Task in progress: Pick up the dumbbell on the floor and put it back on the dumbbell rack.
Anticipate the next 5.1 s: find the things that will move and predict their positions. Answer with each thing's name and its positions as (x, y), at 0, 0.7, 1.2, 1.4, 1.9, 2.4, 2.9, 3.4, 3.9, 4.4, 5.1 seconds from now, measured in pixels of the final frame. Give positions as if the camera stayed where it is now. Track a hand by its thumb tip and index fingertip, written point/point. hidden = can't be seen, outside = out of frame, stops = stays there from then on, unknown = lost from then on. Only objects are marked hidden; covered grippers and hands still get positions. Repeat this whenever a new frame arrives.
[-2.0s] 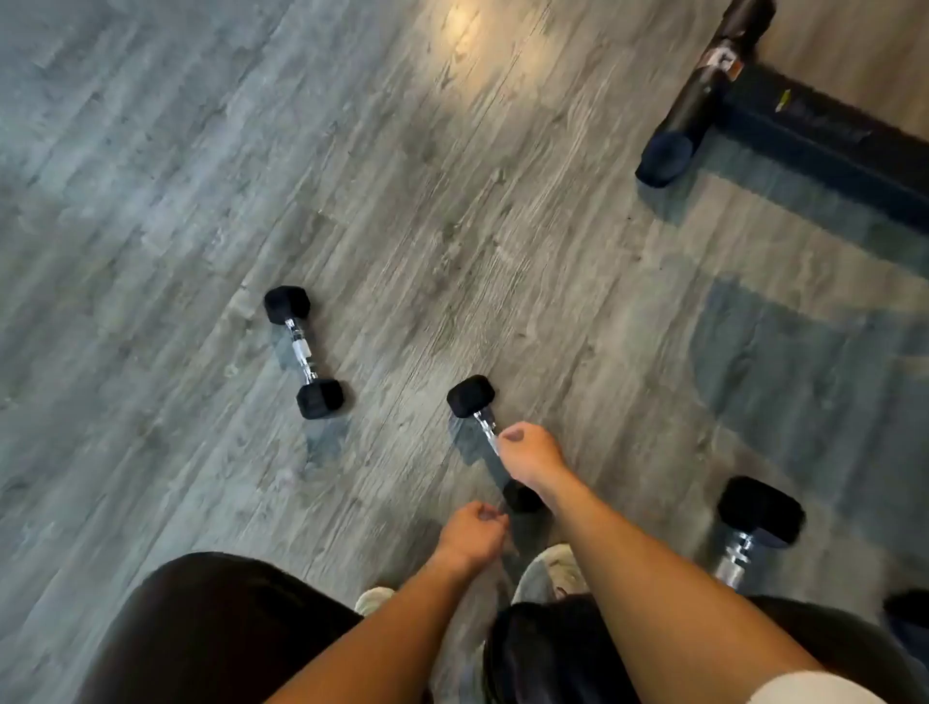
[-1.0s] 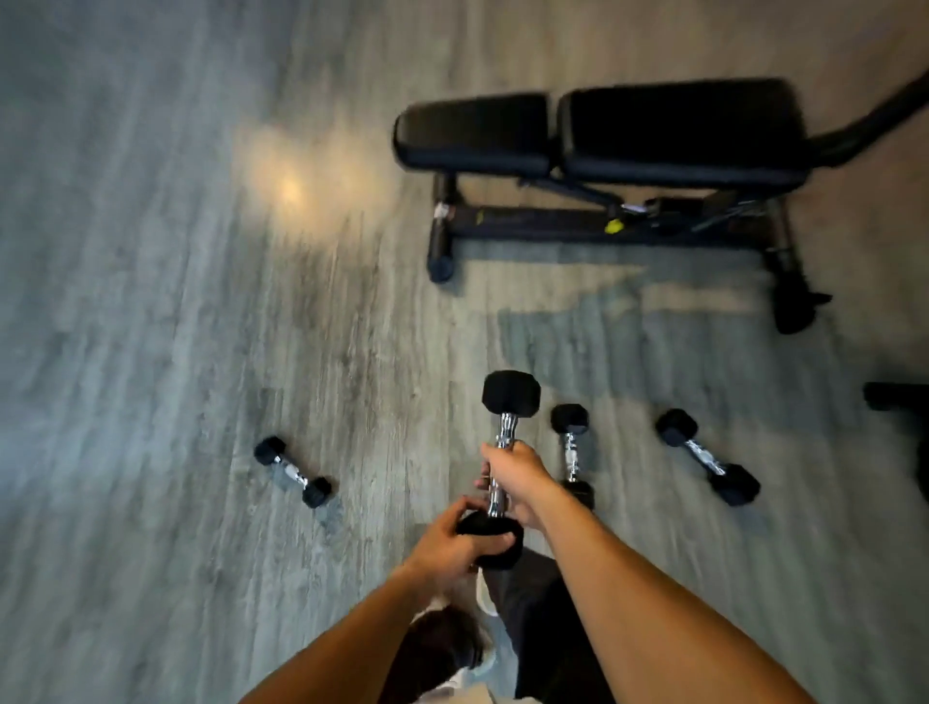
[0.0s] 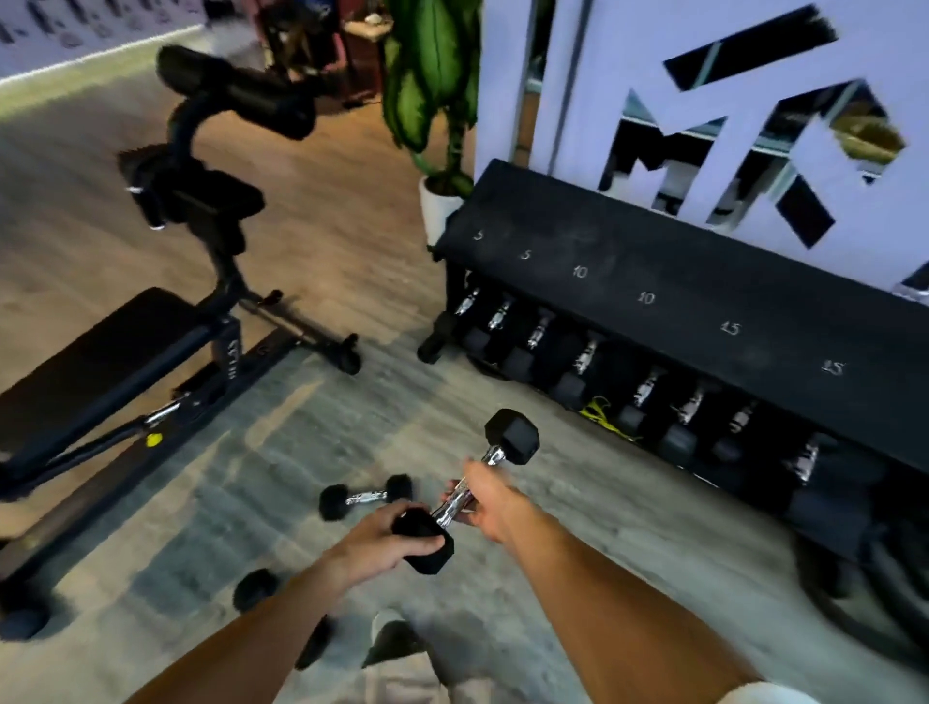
small black hex dumbbell: (467, 489) (576, 290) (511, 213) (494, 209) (481, 212) (477, 225) stops
left hand: (442, 546)/(434, 519) (553, 309)/(544, 302) (507, 240)/(490, 231) (491, 233)/(472, 225) (478, 231)/(461, 230) (469, 244)/(461, 246) (449, 247)/(446, 252) (431, 470)/(429, 480) outside outside outside
right hand: (466, 464)/(457, 474) (574, 281)/(570, 287) (507, 217)/(507, 219) (490, 213)/(489, 216) (476, 213)/(475, 213) (473, 227)/(472, 234) (456, 257)/(453, 265) (416, 415)/(423, 421) outside outside outside

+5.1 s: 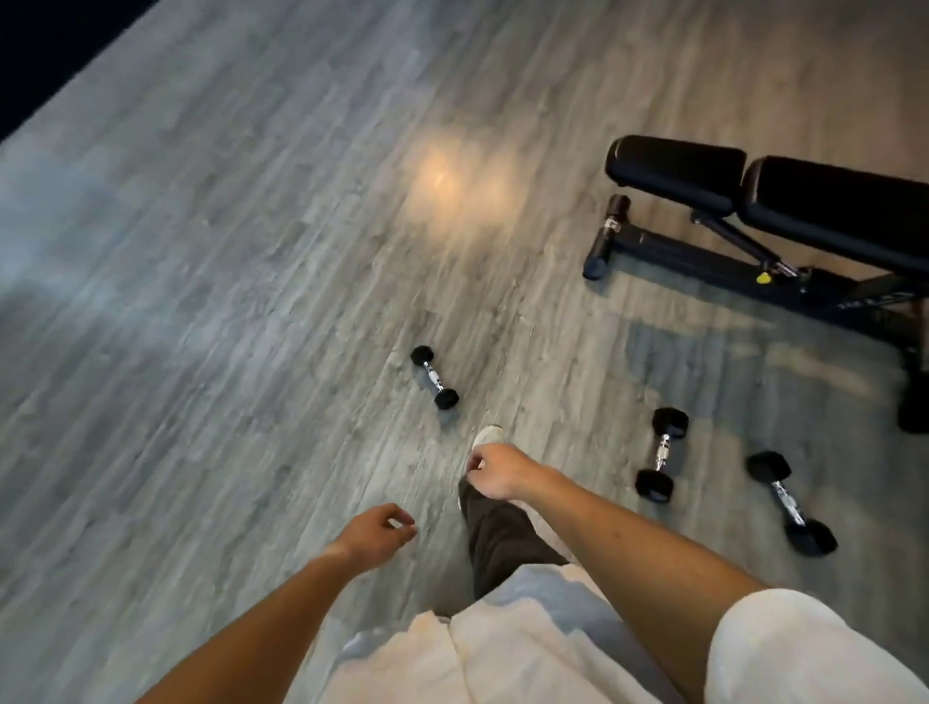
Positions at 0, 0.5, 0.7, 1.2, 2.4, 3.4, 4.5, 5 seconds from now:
small black hex dumbbell: (434, 377) (434, 377) (434, 377) (432, 380) (573, 321) outside outside outside
left hand: (415, 519)/(411, 521) (422, 368)/(421, 371) (429, 372)/(428, 372) (430, 404)/(432, 408) (535, 307)/(554, 301) outside outside outside
right hand: (474, 467)/(468, 472) (448, 341)/(445, 348) (435, 347)/(434, 352) (423, 374)/(431, 377) (587, 335)/(575, 331) outside outside outside

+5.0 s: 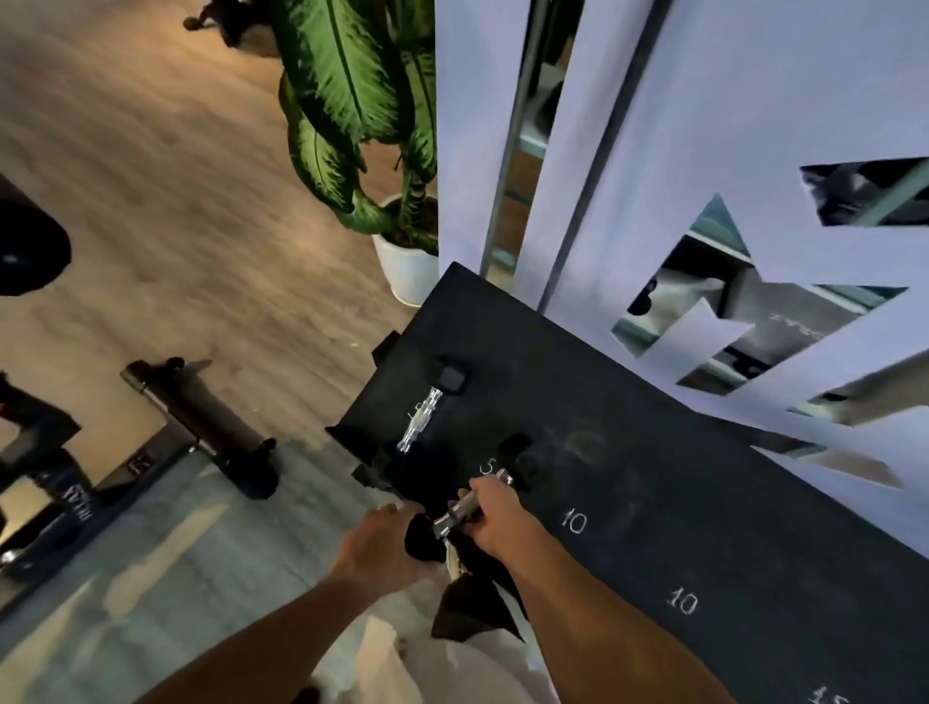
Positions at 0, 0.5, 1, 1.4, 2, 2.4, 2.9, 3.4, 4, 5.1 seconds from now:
small black hex dumbbell: (470, 502) (474, 458) (473, 461) (479, 468) stops
left hand: (442, 560)/(428, 508) (453, 505)/(428, 466) (421, 550)/(417, 538) outside outside outside outside outside outside outside
right hand: (467, 489)/(465, 487) (468, 448)/(465, 445) (451, 476)/(459, 477) (333, 682)/(323, 697) outside outside outside outside outside outside

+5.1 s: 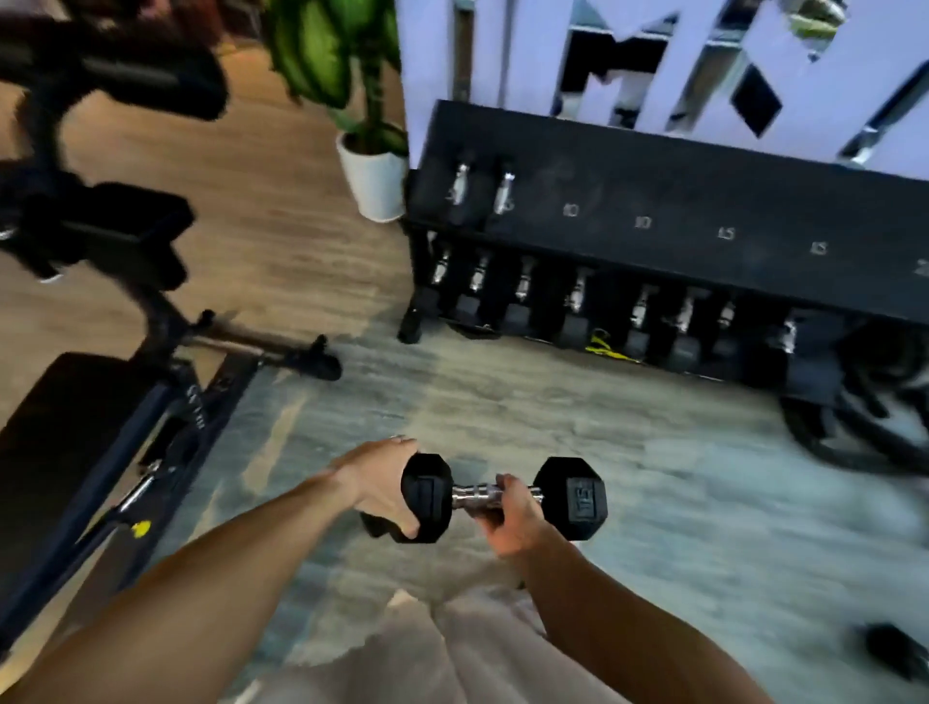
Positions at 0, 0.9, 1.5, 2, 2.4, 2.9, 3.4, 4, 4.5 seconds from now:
medium black hex dumbbell marked 15: (498, 498) (698, 296) (719, 204) (744, 203) (727, 220) stops
left hand: (417, 538)/(417, 475) (650, 282)/(645, 262) (684, 209)/(673, 194) (752, 233)/(703, 238) (744, 251)/(691, 260) (733, 260)/(693, 266) (673, 340)/(656, 352) (608, 449)/(597, 465) (476, 458)/(476, 469)
right hand: (490, 478)/(489, 484) (681, 293)/(680, 298) (709, 207)/(708, 213) (728, 209)/(731, 212) (711, 223)/(711, 229) (719, 233)/(721, 242) (655, 279)/(663, 282) (575, 393)/(583, 394) (427, 423)/(433, 423)

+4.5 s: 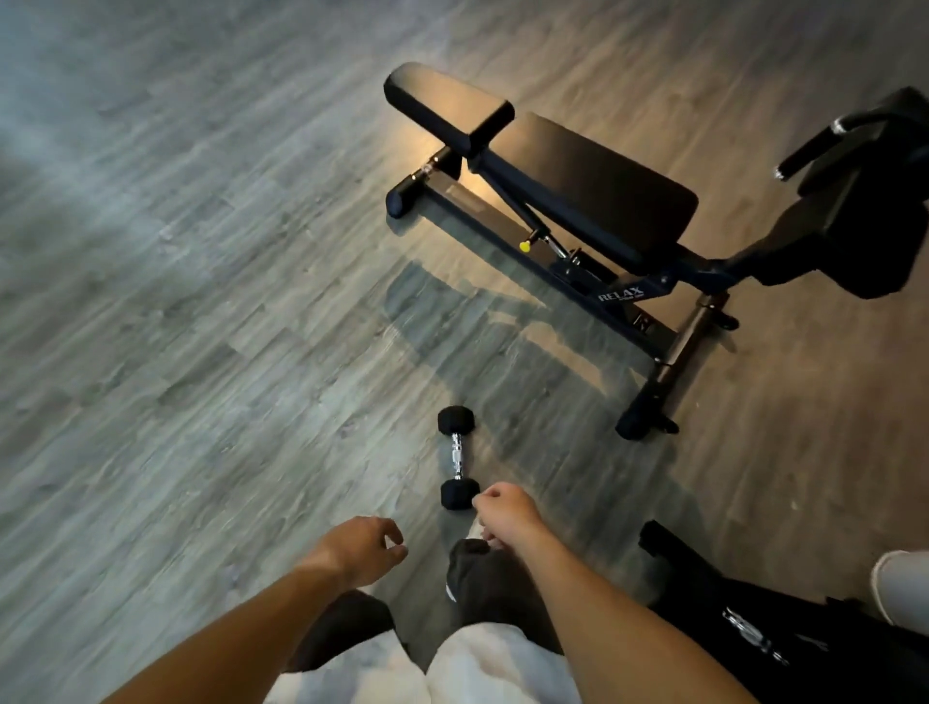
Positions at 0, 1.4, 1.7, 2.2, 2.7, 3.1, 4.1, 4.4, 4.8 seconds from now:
medium black hex dumbbell marked 15: (457, 457) (498, 442) (558, 462) (598, 651) outside outside outside outside outside
left hand: (414, 540)/(408, 535) (481, 500)/(466, 465) (510, 492)/(503, 460) (601, 572)/(609, 562) outside outside outside outside outside
right hand: (481, 497)/(476, 505) (496, 418)/(495, 427) (570, 424)/(556, 444) unknown

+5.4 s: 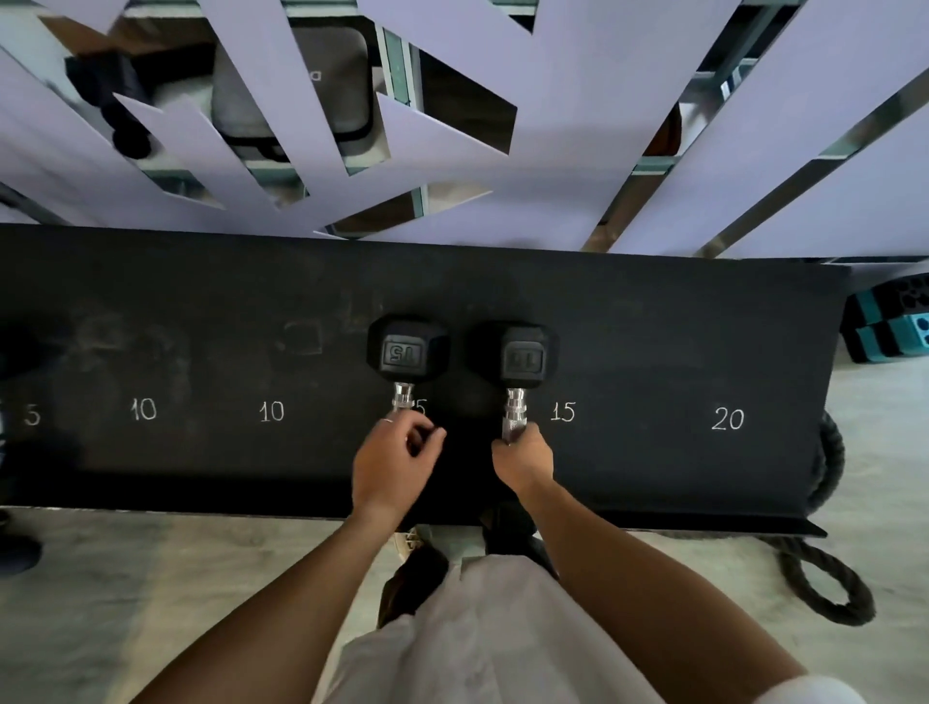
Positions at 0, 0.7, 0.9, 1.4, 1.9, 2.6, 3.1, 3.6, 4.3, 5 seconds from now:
medium black hex dumbbell marked 15: (401, 421) (436, 419) (437, 420) (438, 420) (436, 415) (436, 415) hidden hidden hidden hidden
left hand: (436, 426)/(422, 419) (445, 408)/(429, 409) (451, 408)/(438, 409) (454, 420)/(438, 412) (466, 478)/(454, 489) outside outside outside outside outside
right hand: (500, 444)/(512, 440) (501, 446)/(518, 442) (496, 417)/(518, 423) (501, 419)/(519, 417) (555, 533)/(547, 521) outside outside outside outside outside

